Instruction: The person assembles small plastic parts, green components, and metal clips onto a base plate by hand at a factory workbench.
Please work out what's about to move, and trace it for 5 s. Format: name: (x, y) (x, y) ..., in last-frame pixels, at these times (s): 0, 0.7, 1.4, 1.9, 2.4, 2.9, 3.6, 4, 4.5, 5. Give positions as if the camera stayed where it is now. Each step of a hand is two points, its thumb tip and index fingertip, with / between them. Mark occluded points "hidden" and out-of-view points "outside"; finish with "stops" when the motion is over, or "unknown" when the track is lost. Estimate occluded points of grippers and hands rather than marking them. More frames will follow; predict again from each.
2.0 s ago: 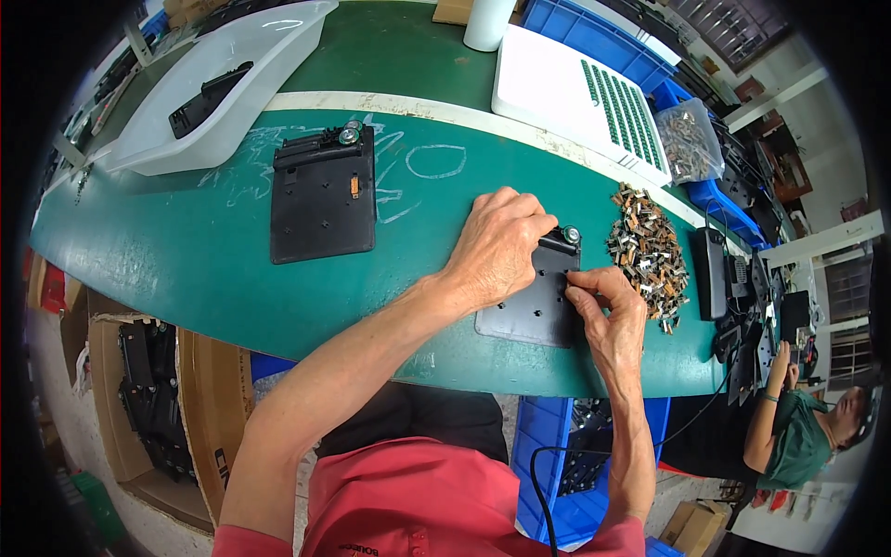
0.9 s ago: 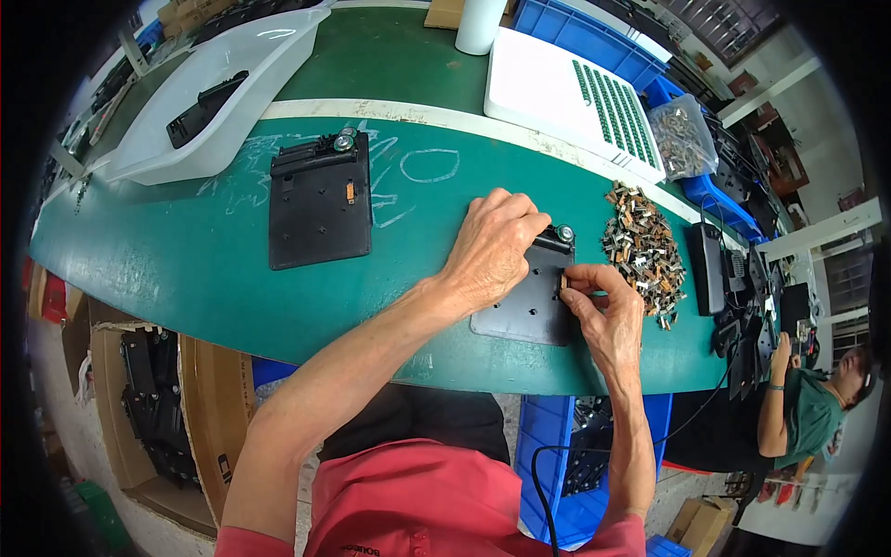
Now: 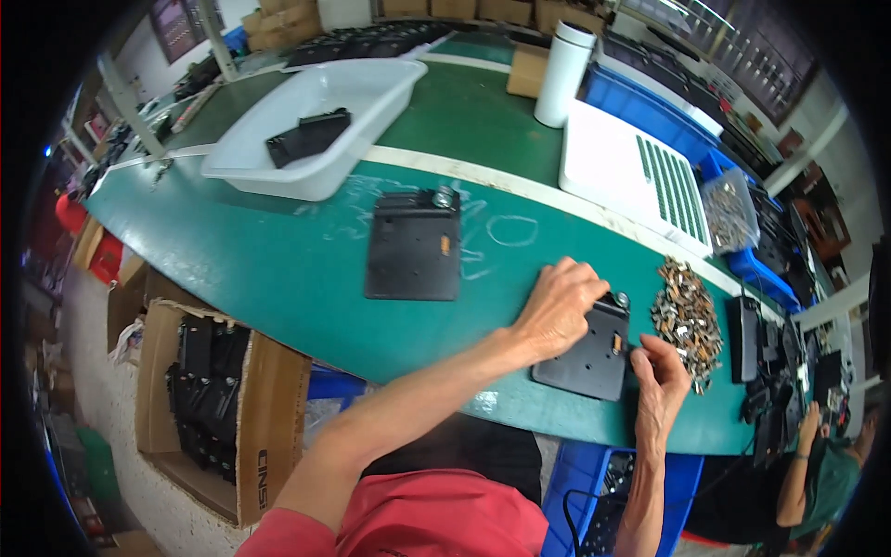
black plastic base plate: (585, 348) (400, 275) stops
black plastic base plate: (299, 142) (299, 142) (299, 142) (299, 142) (318, 143) (316, 138) (353, 85) (557, 343) (597, 343) (571, 348)
small copper and metal clip: (617, 343) (432, 265) (438, 272) stops
left hand: (580, 307)/(601, 288) (383, 239)/(395, 212) (394, 245)/(407, 219) (333, 172)/(334, 143) (303, 189)/(305, 143) (276, 164)/(288, 158) (276, 104)/(296, 91) (538, 278)/(551, 285) (578, 323)/(585, 277) (573, 316)/(582, 291)
right hand: (635, 356)/(640, 341) (635, 351)/(637, 341) (634, 355)/(635, 345) (636, 360)/(637, 353) (634, 362)/(637, 355) (631, 359)/(633, 352) (626, 357)/(628, 346) (616, 359)/(617, 319) (621, 368)/(626, 344) (641, 347)/(638, 337)

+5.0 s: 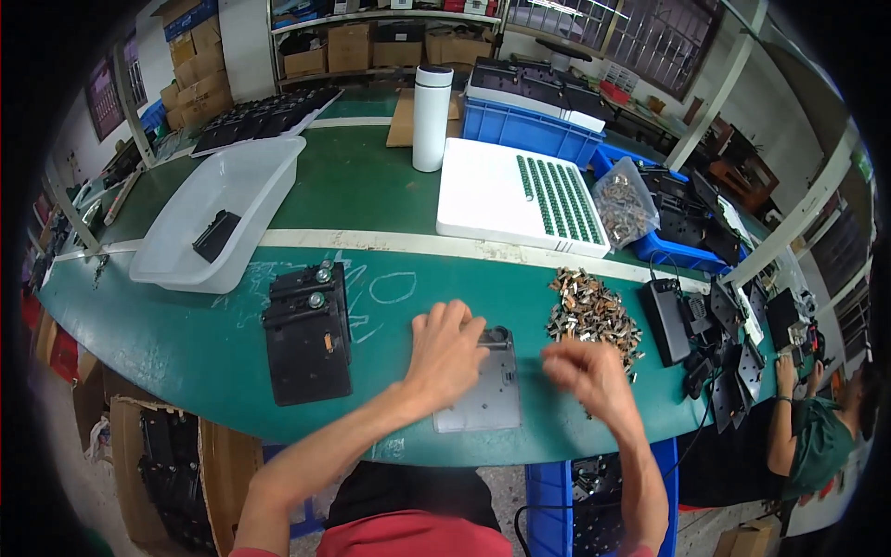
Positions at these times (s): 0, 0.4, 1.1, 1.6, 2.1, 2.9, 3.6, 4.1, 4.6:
small round green component: hidden hidden hidden (539, 189) (518, 300) (505, 336) stops
left hand: (475, 351)/(478, 325) (485, 360)/(485, 331) (484, 369)/(486, 336) (486, 370)/(488, 337) (484, 364)/(486, 335) unknown
right hand: (547, 364)/(544, 355) (557, 215)/(554, 209) (536, 200)/(534, 196) (540, 191)/(541, 186) (524, 300)/(517, 290) (510, 345)/(510, 332) stops

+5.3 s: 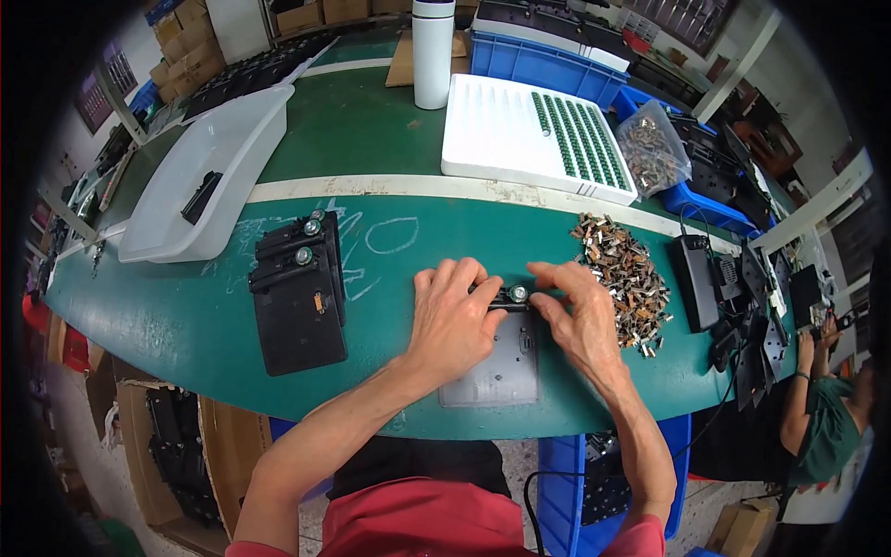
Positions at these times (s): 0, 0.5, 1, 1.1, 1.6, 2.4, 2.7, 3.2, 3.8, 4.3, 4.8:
small copper and metal clip: hidden hidden (558, 299) (551, 318) (547, 332) (547, 341) (540, 345) (546, 368) (549, 355) (550, 368) (552, 357)
right hand: (544, 296)/(541, 272) (582, 237)/(578, 224) (562, 298)/(552, 283) (561, 326)/(550, 303) (553, 334)/(539, 315) (550, 345)/(544, 325) (542, 351)/(553, 342) (553, 376)/(556, 362) (566, 357)/(550, 343) (563, 379)/(549, 357) (557, 371)/(556, 347)

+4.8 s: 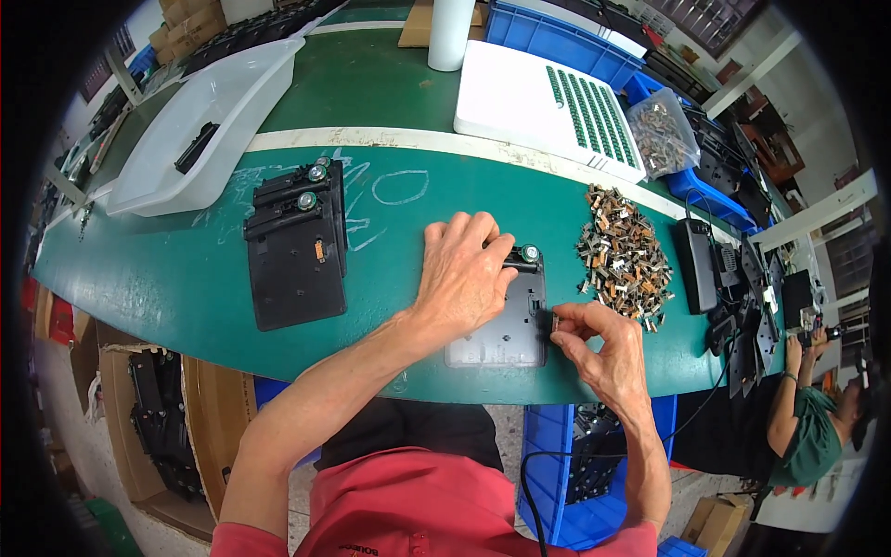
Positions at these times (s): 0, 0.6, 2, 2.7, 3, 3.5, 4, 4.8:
small copper and metal clip: (555, 323) (540, 303) (539, 304) (538, 308) (538, 310) (535, 305) hidden hidden
left hand: (506, 277)/(509, 246) (506, 278)/(512, 247) (508, 278)/(513, 248) (509, 280)/(514, 248) (509, 282)/(513, 250) (509, 275)/(511, 248) (518, 277)/(513, 260) (528, 282)/(523, 264)
right hand: (560, 338)/(560, 313) (548, 316)/(544, 296) (548, 313)/(547, 301) (547, 314)/(548, 303) (546, 319)/(547, 306) (543, 318)/(544, 299) (550, 308)/(553, 298) (560, 312)/(561, 298)

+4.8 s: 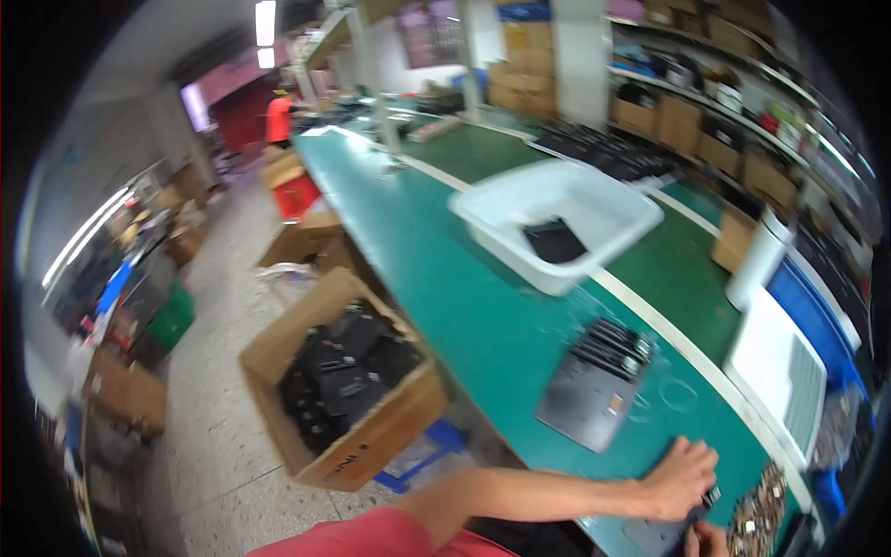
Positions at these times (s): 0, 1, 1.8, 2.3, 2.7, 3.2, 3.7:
left hand: (690, 500)/(696, 485) (676, 481)/(694, 461) unknown

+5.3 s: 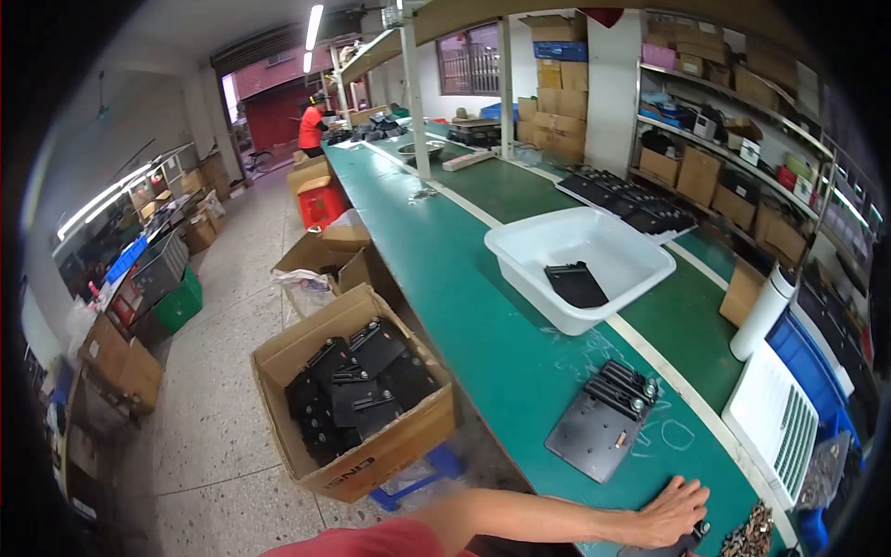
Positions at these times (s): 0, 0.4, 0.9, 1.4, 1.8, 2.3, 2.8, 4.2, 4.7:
right hand: outside/(691, 555) outside/(695, 554) outside/(656, 539) outside/(477, 539) outside/(500, 530) outside/(501, 541) (504, 556)/(497, 539) outside/(479, 548) outside/(492, 545)

